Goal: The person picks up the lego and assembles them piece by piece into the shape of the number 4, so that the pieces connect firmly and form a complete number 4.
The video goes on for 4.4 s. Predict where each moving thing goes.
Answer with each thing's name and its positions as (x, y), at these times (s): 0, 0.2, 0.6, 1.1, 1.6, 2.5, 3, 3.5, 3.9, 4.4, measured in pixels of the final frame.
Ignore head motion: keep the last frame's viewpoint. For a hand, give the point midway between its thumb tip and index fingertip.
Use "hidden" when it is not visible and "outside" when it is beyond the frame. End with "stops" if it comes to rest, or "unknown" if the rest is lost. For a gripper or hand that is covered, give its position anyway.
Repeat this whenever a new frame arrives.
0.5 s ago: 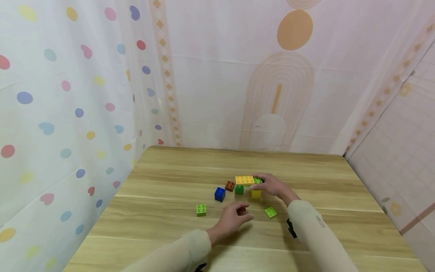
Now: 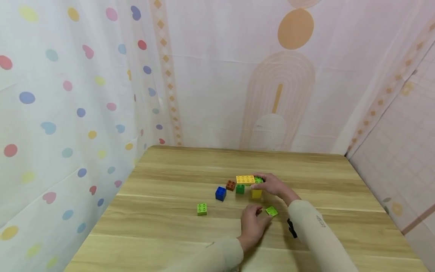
flat lime green lego plate: (272, 212) (271, 211) (271, 211) (267, 210) (253, 203) (237, 190) (237, 186) (240, 186) (240, 186) hidden
left hand: (257, 210) (259, 212) (260, 212) (257, 212) (242, 205) (226, 190) (225, 186) stops

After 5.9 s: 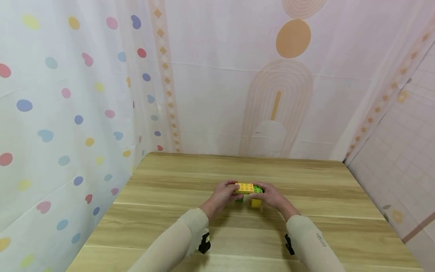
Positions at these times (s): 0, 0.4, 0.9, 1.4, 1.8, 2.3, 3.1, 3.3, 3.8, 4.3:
left hand: (229, 183) (234, 186) (238, 189) stops
right hand: (238, 188) (239, 188) (239, 189) (260, 174) (267, 180) (265, 189) (260, 193) (260, 194) (261, 194) (263, 192)

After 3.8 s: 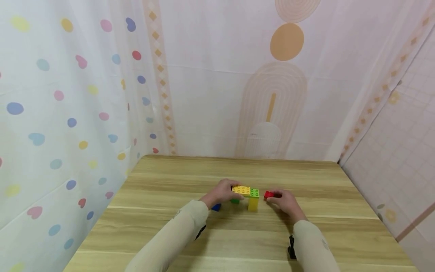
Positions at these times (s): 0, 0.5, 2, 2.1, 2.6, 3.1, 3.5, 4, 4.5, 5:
red lego brick: (269, 195) (270, 194) (260, 189) (258, 190) stops
right hand: (257, 195) (259, 193) (247, 189) (246, 190) (244, 191) (243, 191) (243, 191) stops

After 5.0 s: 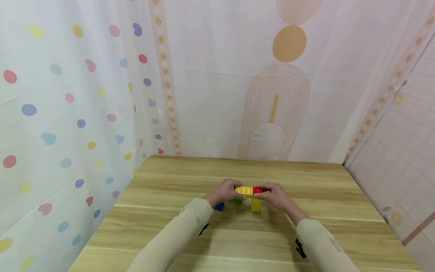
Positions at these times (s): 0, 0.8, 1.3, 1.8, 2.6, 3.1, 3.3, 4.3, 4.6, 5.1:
left hand: (237, 193) (236, 194) (236, 192) (230, 191) (225, 189) (219, 184) (216, 185) (207, 187) (213, 186) (225, 188)

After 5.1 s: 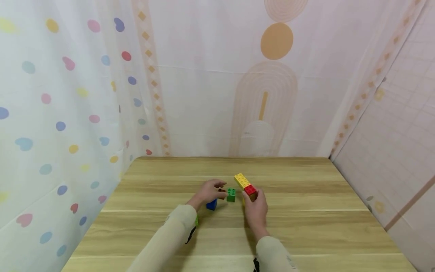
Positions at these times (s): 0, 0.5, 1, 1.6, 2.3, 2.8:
dark green lego brick: (231, 195) (231, 195) (230, 195) (220, 181) (218, 173) hidden
left hand: (217, 187) (221, 190) (221, 192) (211, 180) (210, 171) unknown

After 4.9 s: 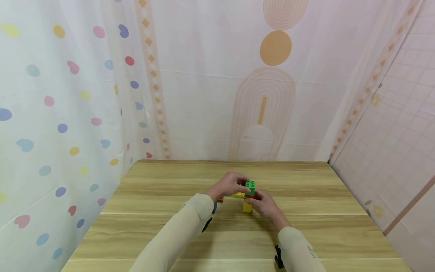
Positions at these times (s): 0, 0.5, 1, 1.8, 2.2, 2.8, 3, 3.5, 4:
left hand: (241, 187) (241, 187) (241, 187) (240, 185) (240, 185) (240, 184) (239, 184) (223, 174) (207, 186)

